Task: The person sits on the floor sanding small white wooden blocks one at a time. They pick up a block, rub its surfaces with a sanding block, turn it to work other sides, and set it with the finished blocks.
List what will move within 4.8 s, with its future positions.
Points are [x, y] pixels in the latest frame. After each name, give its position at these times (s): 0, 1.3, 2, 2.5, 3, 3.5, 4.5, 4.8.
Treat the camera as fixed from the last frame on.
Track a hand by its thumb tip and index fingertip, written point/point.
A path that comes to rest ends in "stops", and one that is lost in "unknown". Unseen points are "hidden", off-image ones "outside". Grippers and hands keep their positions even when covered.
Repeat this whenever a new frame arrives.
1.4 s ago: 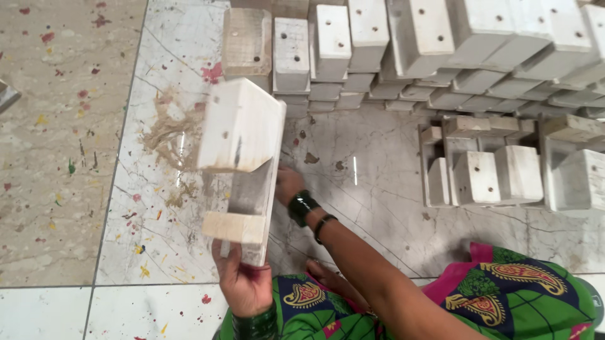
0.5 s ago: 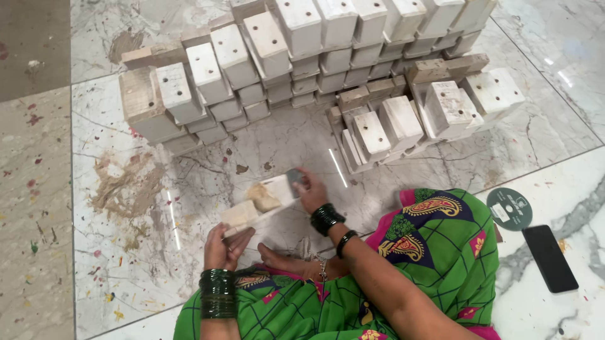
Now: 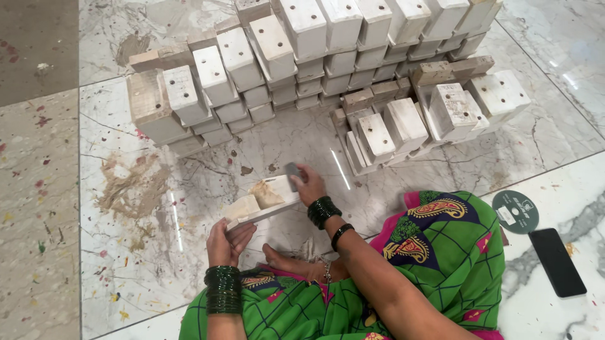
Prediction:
white wooden toy truck block: [264, 199] [271, 208] [269, 210] [266, 210] [264, 210] [264, 209] stops
grey sandpaper pad: [294, 174] [288, 201] [275, 195] hidden hidden hidden hidden hidden
left hand: [222, 222]/[230, 218] [255, 199]/[245, 188] [255, 203]/[249, 194] [252, 206]/[244, 195] [249, 204]/[243, 194] [248, 197]/[243, 192] [250, 192]/[246, 188] [252, 193]/[249, 189]
right hand: [290, 176]/[296, 164] [287, 201]/[290, 196] [278, 199]/[272, 190] [265, 202]/[256, 193] [265, 200]/[256, 185] [267, 198]/[256, 183] [269, 191]/[260, 176] [283, 209]/[274, 193]

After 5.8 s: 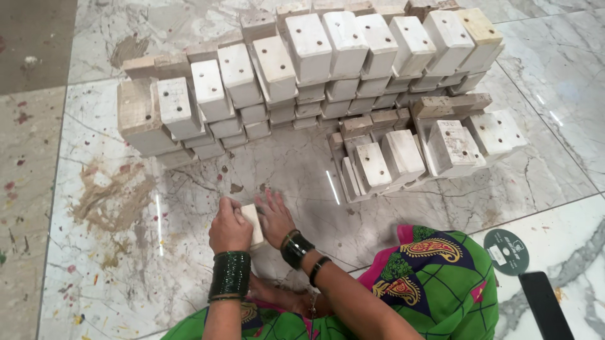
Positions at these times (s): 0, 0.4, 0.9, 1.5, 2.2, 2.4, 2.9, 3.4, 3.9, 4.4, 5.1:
right hand: [262, 218]/[257, 197] [268, 223]/[264, 202] [273, 213]/[264, 196] [272, 191]/[261, 178] [263, 248]/[264, 214] [260, 246]/[261, 215] [255, 246]/[257, 214] [258, 246]/[252, 220] [260, 251]/[250, 236] [298, 222]/[288, 209] [278, 212]/[268, 210]

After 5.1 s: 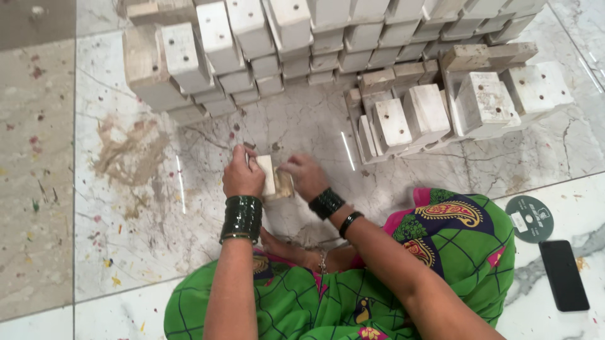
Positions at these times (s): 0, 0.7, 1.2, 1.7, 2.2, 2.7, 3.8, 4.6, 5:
white wooden toy truck block: [271, 178] [265, 179] [260, 179] [258, 177] [260, 178] [261, 178] [262, 175] [267, 199] [263, 204]
grey sandpaper pad: hidden [280, 197] [287, 192] [283, 181] [279, 171] [277, 163] [277, 177] [304, 165] hidden
left hand: [253, 159]/[250, 155] [246, 157]/[245, 156] [224, 150]/[244, 157] [217, 150]/[243, 150] [224, 148]/[245, 153] [242, 155]/[240, 154] [247, 154]/[248, 152] [232, 178]/[231, 180] [228, 175]/[224, 182]
right hand: [291, 172]/[281, 170] [290, 194]/[278, 187] [288, 189]/[274, 181] [270, 201]/[256, 196] [288, 207]/[273, 202] [276, 160]/[273, 150] [274, 179]/[266, 169] [317, 161]/[301, 159] [294, 207]/[290, 187]

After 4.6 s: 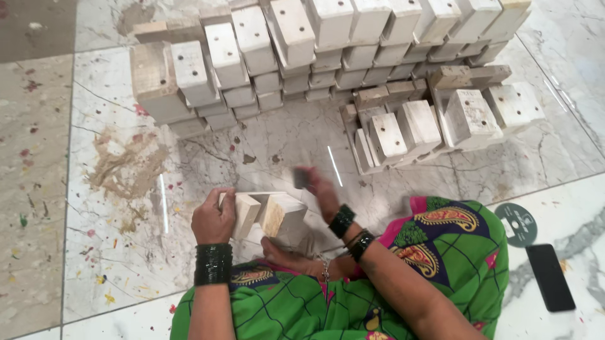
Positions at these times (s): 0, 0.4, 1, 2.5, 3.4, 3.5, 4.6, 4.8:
white wooden toy truck block: [265, 212] [261, 217] [259, 216] [296, 189] stops
grey sandpaper pad: [300, 178] hidden hidden [332, 165] hidden hidden hidden hidden
left hand: [230, 191]/[229, 193] [227, 187]/[222, 195] [224, 190]/[218, 199] [272, 226]/[257, 192] [260, 222]/[246, 182] [260, 223]/[250, 181] [265, 225]/[260, 185] [269, 224]/[260, 184]
right hand: [313, 174]/[296, 172] [291, 219]/[286, 200] [292, 232]/[286, 212] [310, 181]/[315, 159] [259, 214]/[261, 186] [282, 197]/[286, 171] [311, 205]/[320, 177] [312, 203]/[320, 175]

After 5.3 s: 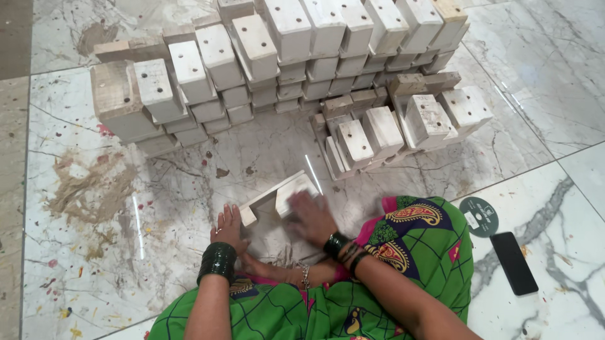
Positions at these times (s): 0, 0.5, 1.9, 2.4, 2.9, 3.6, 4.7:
white wooden toy truck block: [276, 197] [278, 201] [259, 177] [249, 165] [246, 170] [227, 166] [163, 207]
grey sandpaper pad: hidden [315, 186] [318, 204] [317, 202] [314, 205] [343, 196] hidden
left hand: [251, 242]/[236, 202] [252, 218]/[232, 196] [255, 206]/[228, 189] [245, 186]/[215, 172] [225, 185]/[225, 189] [210, 200]/[213, 196] [159, 265]/[180, 232]
right hand: [289, 227]/[290, 198] [311, 189]/[314, 180] [319, 204]/[316, 195] [319, 202]/[316, 196] [315, 203]/[313, 196] [340, 195]/[346, 190] [230, 213]/[221, 215]

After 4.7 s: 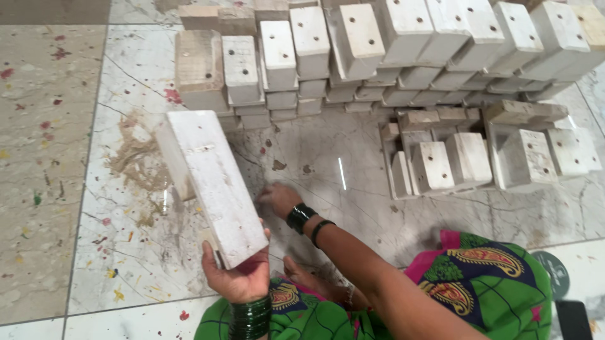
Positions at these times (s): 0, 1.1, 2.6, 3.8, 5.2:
white wooden toy truck block: [214, 187] [313, 188] [297, 189] [302, 191] [306, 192]
grey sandpaper pad: hidden [360, 196] hidden [324, 197] [340, 198]
left hand: [202, 246]/[224, 214] [274, 190]/[260, 180] [284, 225]/[281, 195] [287, 230]/[286, 196] [292, 226]/[286, 197]
right hand: [268, 199]/[259, 199] [365, 195]/[365, 186] [293, 201]/[303, 170] [334, 204]/[323, 196] [343, 195]/[337, 194]

